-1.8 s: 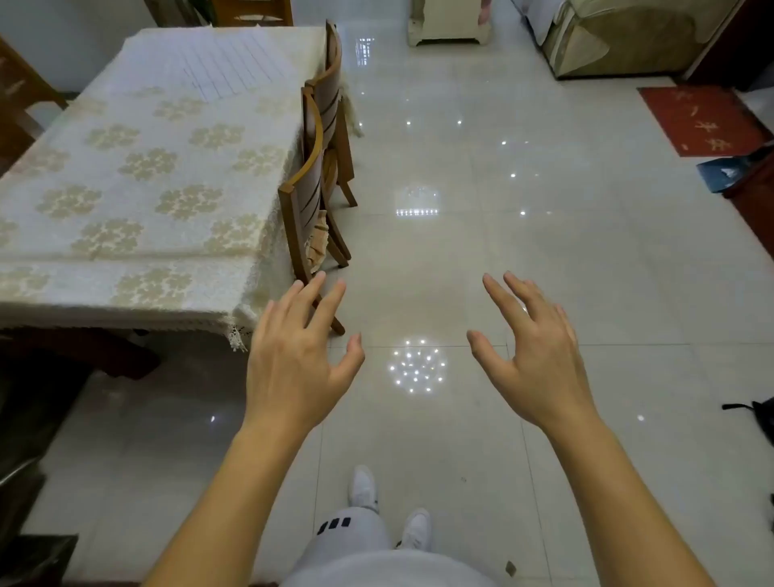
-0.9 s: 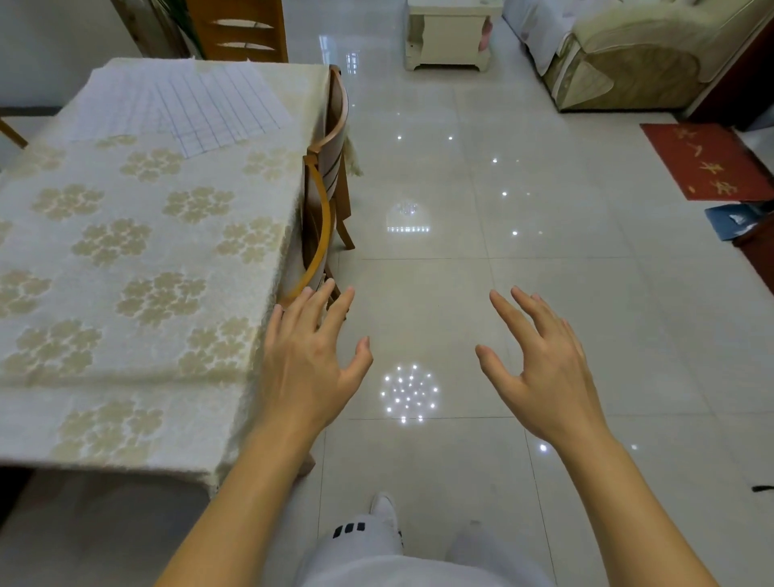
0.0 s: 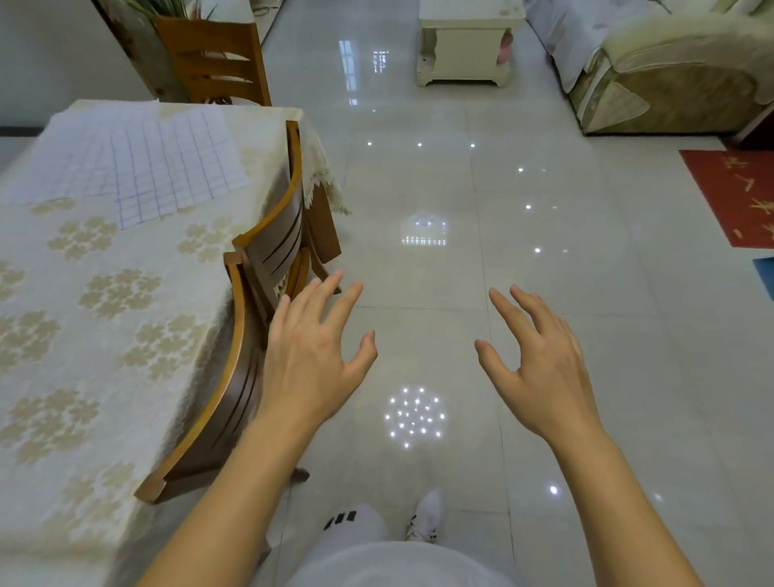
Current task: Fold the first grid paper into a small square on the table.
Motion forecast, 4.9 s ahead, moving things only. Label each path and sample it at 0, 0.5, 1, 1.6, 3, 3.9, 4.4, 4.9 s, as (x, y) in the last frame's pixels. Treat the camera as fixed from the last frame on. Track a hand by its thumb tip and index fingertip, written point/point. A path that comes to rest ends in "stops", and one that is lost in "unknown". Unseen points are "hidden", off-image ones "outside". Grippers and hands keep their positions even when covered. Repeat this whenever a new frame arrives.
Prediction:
left hand: (368, 334)/(353, 285) (383, 246)/(367, 216) (350, 134)/(341, 116) (362, 94)/(353, 77) (314, 17)/(299, 21) (227, 49)/(208, 55) (202, 61)/(184, 72) (226, 111)/(211, 121)
right hand: (484, 344)/(494, 294) (469, 256)/(475, 221) (417, 129)/(423, 115) (411, 90)/(414, 81) (345, 19)/(337, 9) (246, 33)/(232, 29) (196, 34)/(179, 44) (203, 79)/(188, 93)

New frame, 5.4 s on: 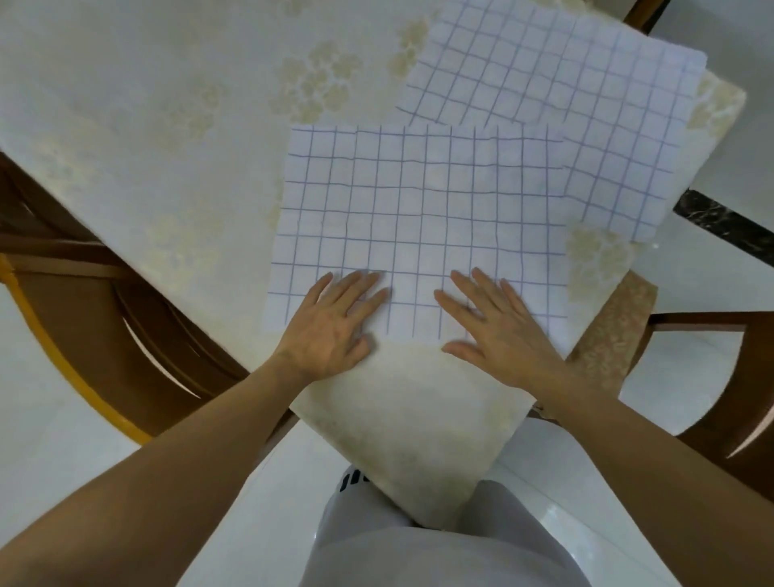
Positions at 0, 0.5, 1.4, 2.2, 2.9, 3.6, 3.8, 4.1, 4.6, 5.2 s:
white grid-patterned sheet: (421, 230) (420, 237) (422, 236) (408, 285) (420, 304) (413, 268) (412, 274) (413, 270) (410, 272) (410, 263)
left hand: (369, 336)/(383, 290) (369, 339)/(381, 300) (349, 328)/(374, 295) (346, 387)/(362, 352) (291, 415)/(308, 363) (297, 242)/(309, 207) (314, 246)/(314, 207) (340, 274)/(337, 247) (338, 277)/(329, 242) (376, 326)/(381, 281)
right hand: (448, 344)/(445, 294) (444, 355)/(436, 312) (458, 328)/(443, 315) (491, 393)/(469, 357) (555, 375)/(531, 338) (494, 212)/(492, 202) (485, 215)/(486, 188) (489, 247)/(501, 225) (483, 243)/(493, 212) (483, 313)/(480, 274)

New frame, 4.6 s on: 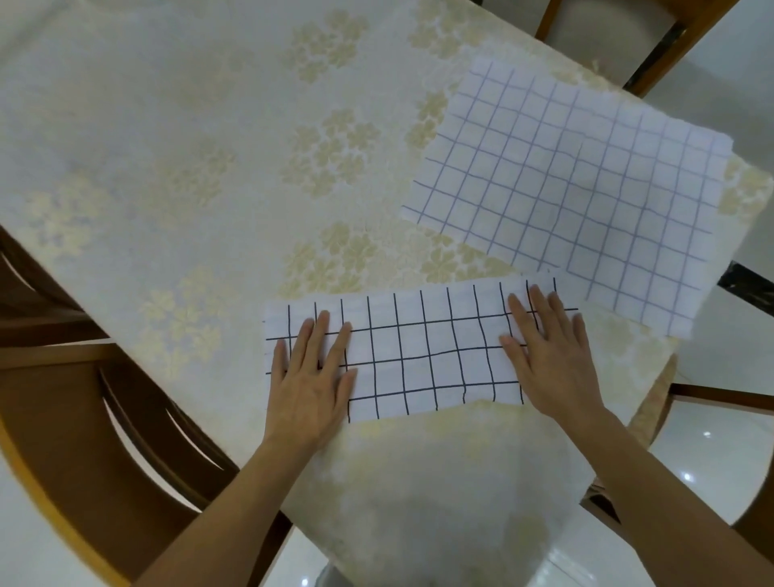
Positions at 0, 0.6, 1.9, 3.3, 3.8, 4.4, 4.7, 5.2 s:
white grid-patterned sheet: (426, 353) (430, 352) (429, 362) (435, 356) (442, 369) (445, 357) (449, 354) (454, 356)
left hand: (350, 370)/(341, 327) (392, 427)/(398, 376) (375, 363)/(365, 318) (448, 356)/(459, 314) (549, 331)/(579, 301) (556, 309)/(585, 301) (563, 308)/(580, 298) (573, 312)/(583, 308)
right hand: (510, 337)/(519, 299) (510, 413)/(507, 371) (482, 324)/(498, 278) (565, 345)/(587, 307) (592, 374)/(614, 348) (587, 353)/(609, 355) (587, 351)/(601, 356) (600, 359)/(602, 361)

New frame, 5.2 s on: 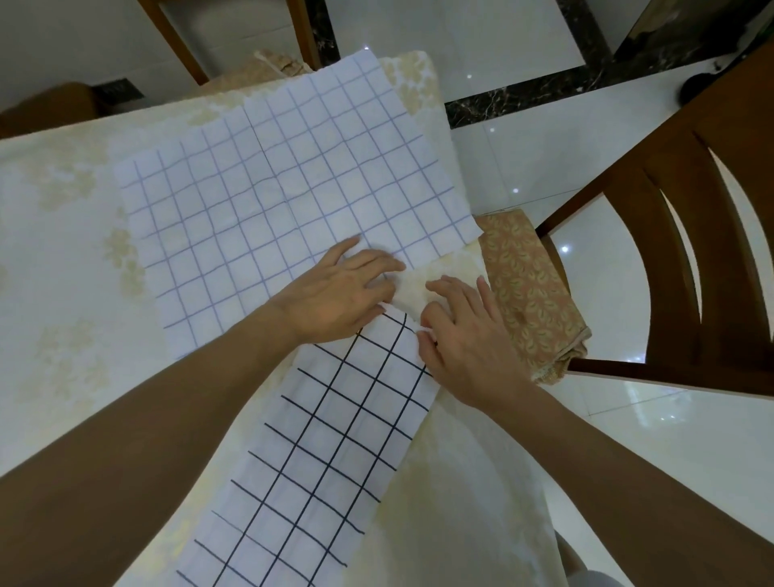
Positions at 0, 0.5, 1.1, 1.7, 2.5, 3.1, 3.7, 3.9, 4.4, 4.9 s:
white grid-patterned sheet: (317, 458) (325, 484) (311, 527) (255, 553) (239, 560) (258, 537) (263, 540) (264, 533) (263, 535) (271, 547)
left hand: (378, 308)/(383, 294) (373, 322)/(384, 293) (290, 450)/(323, 401) (198, 557)/(242, 507) outside/(190, 532) (258, 544)/(215, 502) (277, 550)/(223, 510) (293, 563)/(239, 522) (283, 568)/(232, 527) (262, 565)/(262, 506)
right hand: (426, 329)/(433, 323) (419, 337)/(407, 320) (369, 484)/(346, 437) outside/(245, 557) (262, 571)/(246, 536) (264, 514)/(258, 444) (272, 506)/(273, 425) (291, 519)/(295, 437) (296, 518)/(303, 433) (360, 506)/(358, 462)

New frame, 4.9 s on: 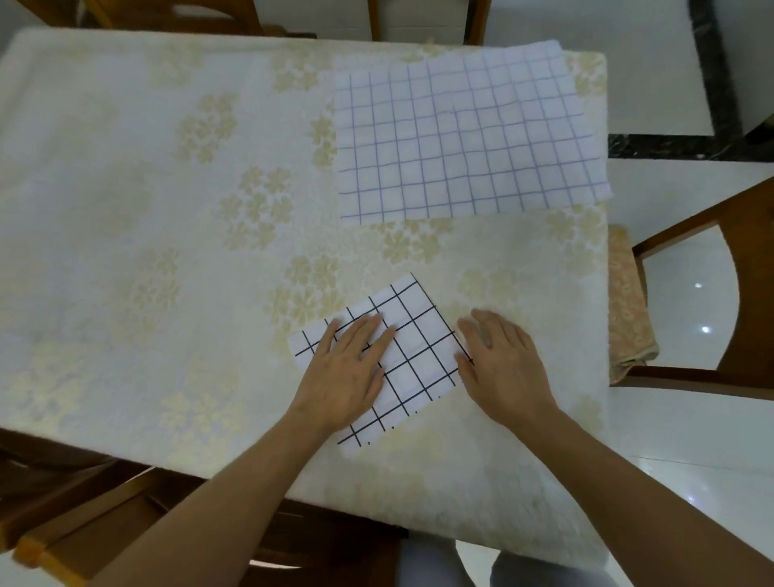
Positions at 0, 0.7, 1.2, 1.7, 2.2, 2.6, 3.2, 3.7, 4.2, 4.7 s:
white grid-patterned sheet: (387, 359) (385, 367) (432, 349) (463, 323) (447, 326) (441, 333) (435, 333) (436, 329) (437, 334) (440, 335)
left hand: (380, 366)/(388, 330) (418, 305)/(435, 292) (469, 283)/(472, 281) (466, 268)/(487, 259) (410, 317)/(440, 302) (390, 347)/(411, 335) (435, 321)/(454, 287) (432, 323)/(443, 277) stops
right hand: (465, 353)/(467, 327) (458, 355)/(478, 350) (510, 312)/(518, 303) (529, 302)/(522, 282) (476, 374)/(454, 332) (434, 395)/(431, 362) (430, 346)/(462, 311) (422, 352)/(462, 311) (427, 362)/(470, 318) (431, 370)/(476, 325)

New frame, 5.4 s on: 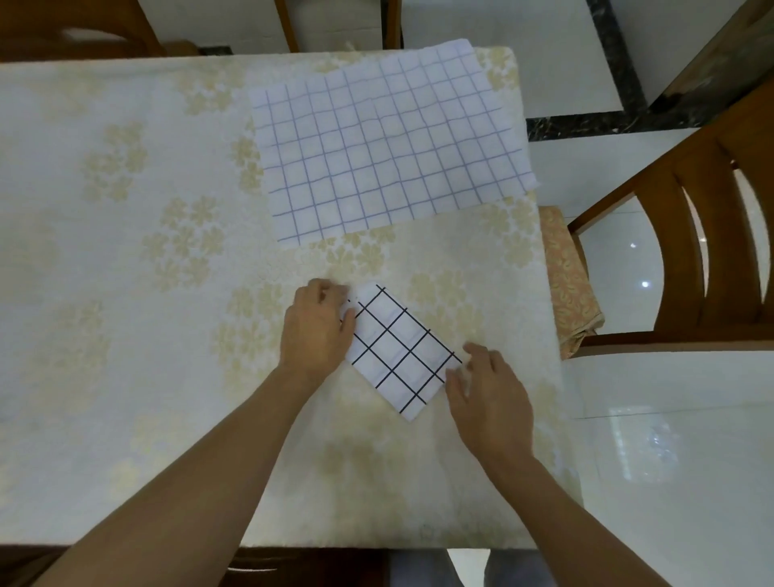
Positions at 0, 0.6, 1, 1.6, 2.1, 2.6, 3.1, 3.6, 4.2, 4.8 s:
white grid-patterned sheet: (397, 349) (394, 350) (393, 349) (417, 334) (479, 351) (574, 359) (535, 501) outside outside outside
left hand: (349, 310)/(340, 295) (350, 311)/(338, 298) (350, 310)/(338, 313) (365, 325)/(374, 319) (388, 337)/(402, 379) (480, 377)/(512, 417) outside outside outside outside
right hand: (452, 373)/(464, 355) (430, 376)/(434, 391) (429, 375)/(433, 383) (472, 325)/(479, 336) (561, 306)/(544, 329) (641, 287)/(623, 309) (555, 384)/(562, 407) outside outside outside

